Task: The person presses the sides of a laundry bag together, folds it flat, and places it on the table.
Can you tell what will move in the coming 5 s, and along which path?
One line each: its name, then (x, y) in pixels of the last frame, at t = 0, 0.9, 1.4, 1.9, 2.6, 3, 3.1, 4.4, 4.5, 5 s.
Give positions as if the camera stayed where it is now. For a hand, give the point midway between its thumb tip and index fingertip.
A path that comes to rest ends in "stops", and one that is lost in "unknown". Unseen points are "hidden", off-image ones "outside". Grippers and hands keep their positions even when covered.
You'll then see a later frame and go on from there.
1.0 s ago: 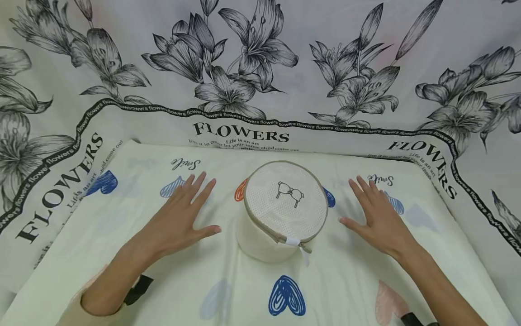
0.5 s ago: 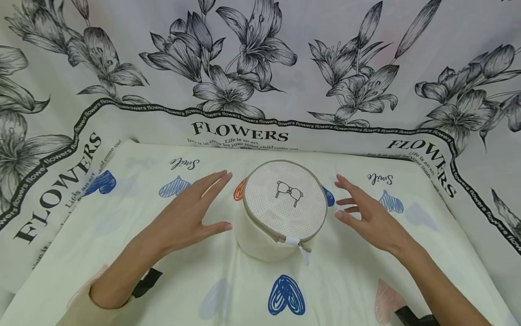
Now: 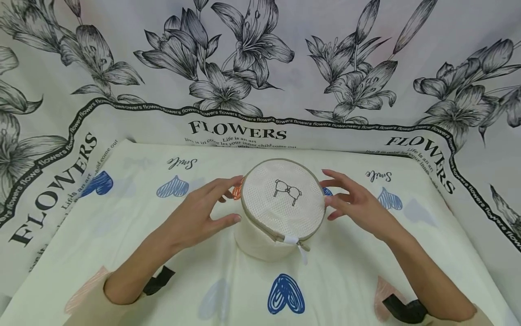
round white mesh laundry bag: (281, 206) (277, 207) (277, 209) (275, 211) (272, 213) (273, 215) (273, 215) (271, 219) stops
right hand: (320, 187) (307, 195) (303, 199) (302, 199) (298, 204) (299, 209) (299, 209) (295, 215) (294, 216) (293, 221)

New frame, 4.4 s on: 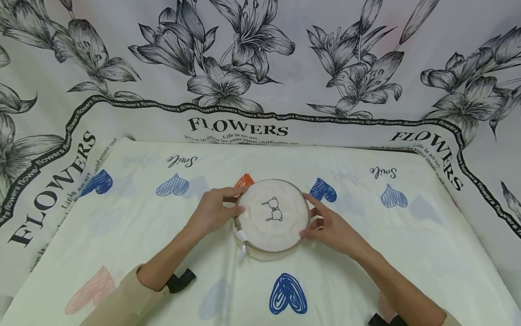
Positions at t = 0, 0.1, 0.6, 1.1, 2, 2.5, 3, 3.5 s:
left hand: (240, 200) (240, 200) (241, 204) (241, 205) (260, 226) (259, 232) unknown
right hand: (296, 214) (296, 215) (295, 220) (294, 224) (275, 230) (270, 231) unknown

